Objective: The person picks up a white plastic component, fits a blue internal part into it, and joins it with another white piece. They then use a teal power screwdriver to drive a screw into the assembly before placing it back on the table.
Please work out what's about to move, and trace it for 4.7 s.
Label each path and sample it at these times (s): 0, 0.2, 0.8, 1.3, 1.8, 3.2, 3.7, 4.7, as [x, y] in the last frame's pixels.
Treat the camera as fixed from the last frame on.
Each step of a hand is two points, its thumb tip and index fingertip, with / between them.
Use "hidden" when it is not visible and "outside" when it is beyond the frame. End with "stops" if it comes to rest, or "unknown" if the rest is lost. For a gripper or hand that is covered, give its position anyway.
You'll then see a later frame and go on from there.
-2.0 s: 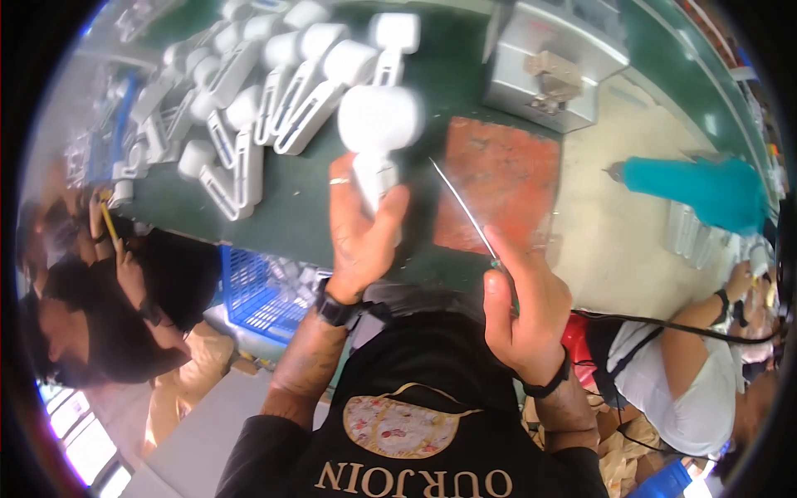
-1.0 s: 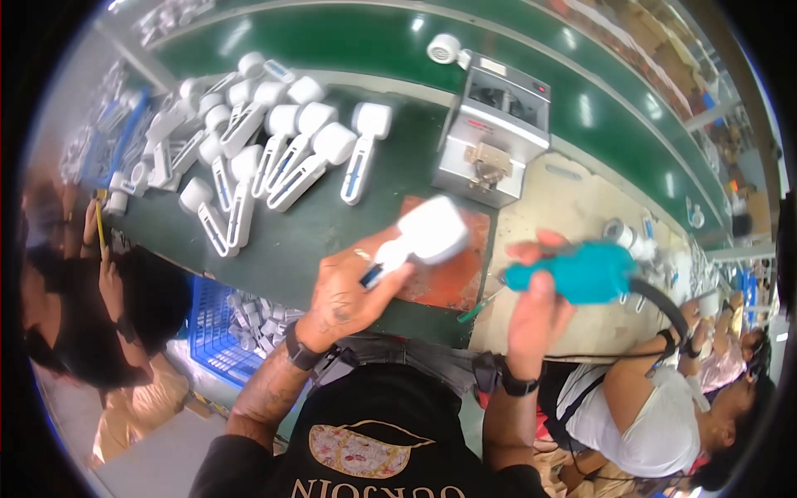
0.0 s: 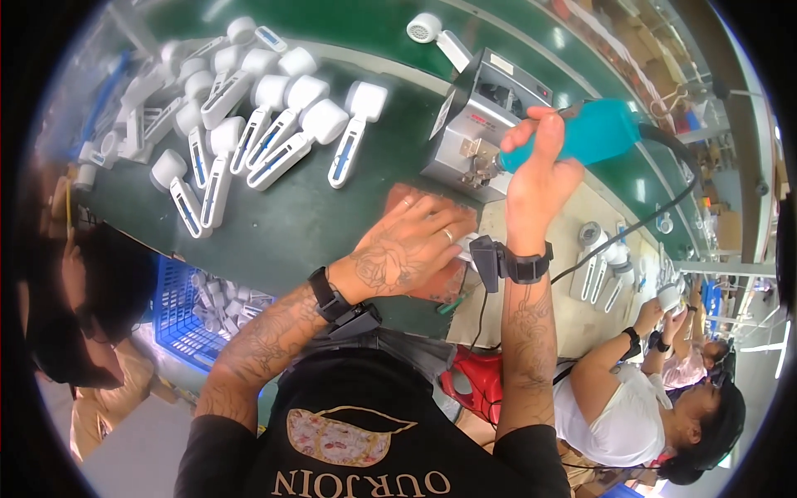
teal power screwdriver: [575, 137] [565, 139] [576, 253] [565, 251] [557, 263] [566, 325] [567, 350] [576, 370]
white handheld fan: [467, 247] [469, 243] [469, 249] [467, 245] [469, 255] [149, 185] stops
white handheld fan: [438, 39] [438, 39] [438, 39] [438, 39] [438, 39] [438, 39] [359, 15] [337, 13]
left hand: [451, 249]/[472, 223] [455, 253]/[473, 226] [452, 250]/[471, 224] [453, 248]/[472, 225] [454, 258]/[470, 226] [181, 116]/[177, 106] [384, 22]/[360, 24] [559, 264]/[544, 244]
right hand: [551, 119]/[529, 117] [539, 120]/[515, 124] [556, 243]/[530, 215] [541, 241]/[520, 232] [535, 258]/[520, 247] [554, 338]/[534, 293] [551, 356]/[540, 320] [553, 369]/[545, 332]

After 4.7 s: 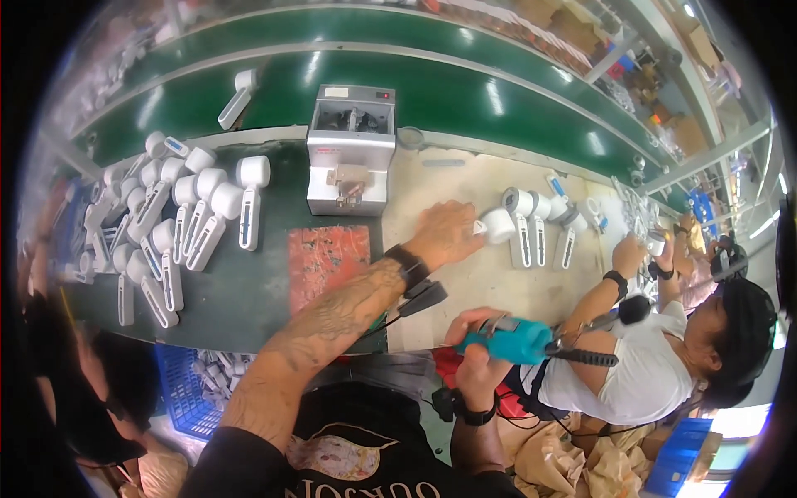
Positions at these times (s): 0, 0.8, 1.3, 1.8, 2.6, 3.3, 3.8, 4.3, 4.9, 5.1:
teal power screwdriver: [508, 340] [440, 155] [387, 135] [420, 200] [408, 209] [409, 219] [428, 220] [413, 231] [409, 236] [434, 238]
white handheld fan: [481, 228] [365, 265] [347, 257] [356, 259] [359, 272] stops
left hand: [484, 241]/[464, 229] [361, 271]/[362, 249] [361, 274]/[360, 236] [362, 274]/[356, 245] [352, 268]/[351, 255] [350, 266]/[350, 255] [356, 272]/[349, 258] [354, 276]/[349, 264] [357, 278]/[352, 263] [360, 280]/[354, 259]
right hand: [474, 346]/[469, 312] [414, 146]/[394, 141] [358, 135]/[354, 143] [383, 200]/[379, 192] [388, 209]/[374, 197] [389, 220]/[372, 201] [404, 215]/[395, 199] [398, 231]/[377, 208] [385, 243]/[372, 213] [406, 241]/[397, 212]

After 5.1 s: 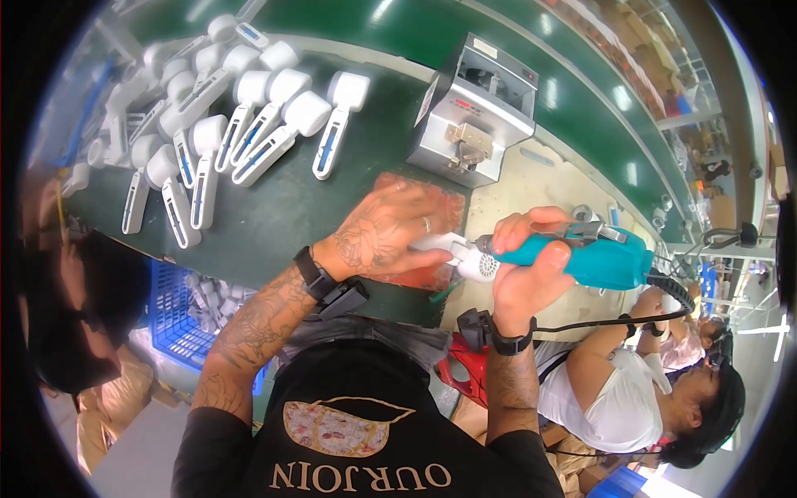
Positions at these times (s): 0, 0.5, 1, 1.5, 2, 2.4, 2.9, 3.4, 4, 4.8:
teal power screwdriver: [577, 256] [564, 249] [556, 237] [565, 139] [575, 193] [564, 245] [550, 239] [572, 340] [558, 333] [561, 340]
white handheld fan: [457, 253] [455, 251] [456, 250] [451, 231] [457, 235] [454, 234] [450, 233] [457, 271] [127, 172] [112, 180]
left hand: [444, 253]/[446, 229] [441, 253]/[442, 231] [440, 257]/[452, 234] [436, 240]/[451, 212] [439, 238]/[455, 206] [438, 237]/[449, 216] [437, 241]/[455, 213] [440, 279]/[451, 252] [132, 189]/[122, 183] [116, 181]/[109, 192]
right hand: [562, 254]/[534, 209] [544, 241]/[524, 210] [530, 226]/[511, 218] [542, 117]/[519, 116] [545, 172]/[522, 163] [541, 234]/[519, 207] [517, 230]/[501, 220] [573, 352]/[548, 308] [553, 348]/[527, 296] [549, 353]/[531, 304]

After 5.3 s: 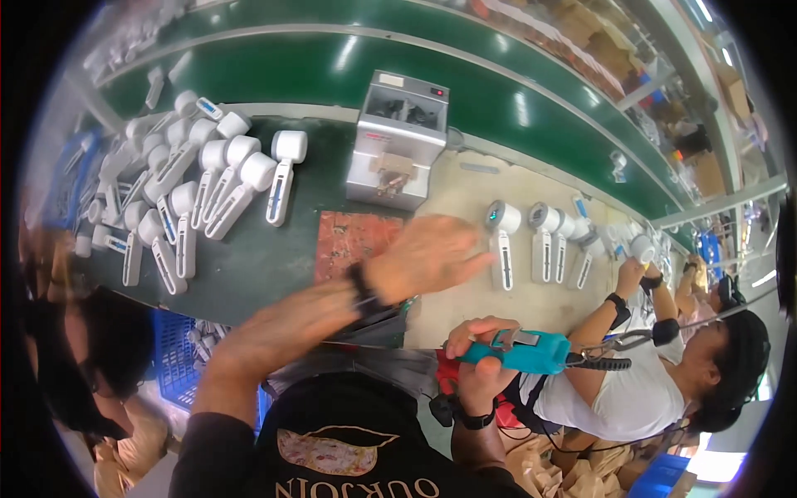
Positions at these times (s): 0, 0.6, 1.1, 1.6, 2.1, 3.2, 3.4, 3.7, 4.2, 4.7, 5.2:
teal power screwdriver: [517, 352] [522, 316] [522, 291] [484, 148] [438, 136] [467, 212] [471, 184] [448, 135] [481, 223] [469, 235] [462, 249]
white handheld fan: [503, 242] [500, 248] [402, 261] [401, 256] [390, 254] [403, 261] [401, 254] [389, 256] [399, 254] [392, 256] [394, 263]
left hand: [478, 257]/[459, 242] [485, 256]/[479, 241] [391, 270]/[395, 250] [393, 268]/[395, 237] [389, 270]/[396, 234] [394, 272]/[398, 234] [387, 266]/[394, 232] [385, 266]/[397, 236] [386, 263]/[395, 230] [385, 266]/[394, 229] [389, 272]/[398, 238]
right hand: [490, 371]/[478, 325] [489, 318]/[486, 291] [516, 299]/[480, 262] [459, 133]/[438, 128] [411, 132]/[405, 137] [438, 201]/[430, 211] [436, 168]/[426, 170] [418, 126]/[412, 129] [452, 212]/[439, 203] [434, 229]/[428, 224] [433, 245]/[429, 243]

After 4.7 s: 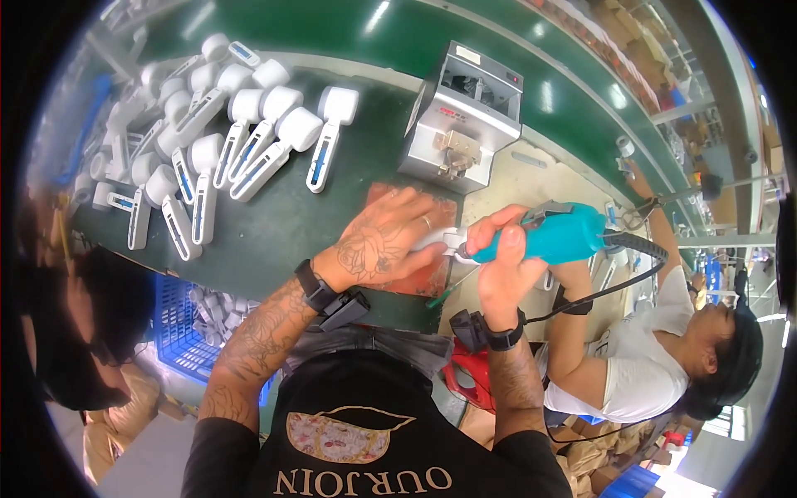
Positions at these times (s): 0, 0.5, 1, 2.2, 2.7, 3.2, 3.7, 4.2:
teal power screwdriver: [543, 238] [528, 248] [553, 303] [550, 305] [546, 308] [561, 340] [569, 368] [576, 311]
white handheld fan: [446, 240] [446, 248] [453, 262] [112, 244] [113, 131] hidden hidden hidden
white handheld fan: [576, 252] [576, 252] [576, 252] [576, 252] [576, 252] [576, 252] [559, 247] [530, 256]
left hand: [435, 249]/[449, 211] [437, 256]/[452, 222] [432, 276]/[443, 252] [115, 247]/[113, 251] [145, 129]/[131, 126] [210, 99]/[190, 71] [561, 261]/[545, 238] [508, 266]/[513, 247]
right hand: [512, 227]/[497, 215] [503, 241]/[492, 235] [507, 302]/[500, 288] [521, 297]/[504, 280] [521, 304]/[508, 288] [538, 346]/[524, 307] [544, 382]/[536, 333] [558, 308]/[546, 279]

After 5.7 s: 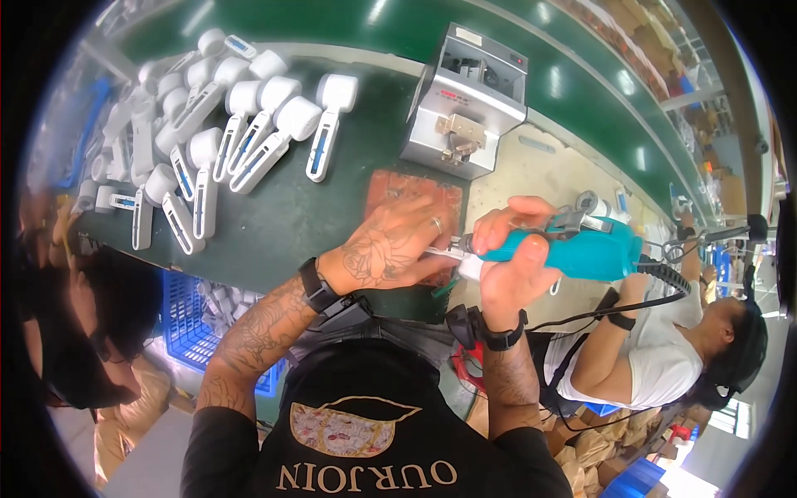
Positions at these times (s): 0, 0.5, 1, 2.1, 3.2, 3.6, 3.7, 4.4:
teal power screwdriver: [565, 250] [586, 238] [536, 106] [545, 189] [574, 203] [558, 215] [542, 211] [571, 225]
white handheld fan: [457, 258] [462, 243] [438, 232] [452, 226] [457, 229] [452, 221] [442, 220] [464, 233]
left hand: [445, 265]/[438, 241] [448, 254]/[450, 226] [445, 253]/[454, 207] [446, 241]/[453, 197] [442, 233]/[453, 200] [436, 229]/[452, 196] [432, 236]/[446, 204] [448, 234]/[454, 209]
right hand: [541, 247]/[514, 199] [572, 233]/[536, 178] [508, 90]/[493, 93] [509, 174]/[494, 183] [541, 183]/[519, 173] [525, 204]/[507, 186] [505, 206]/[492, 190] [531, 222]/[519, 225]

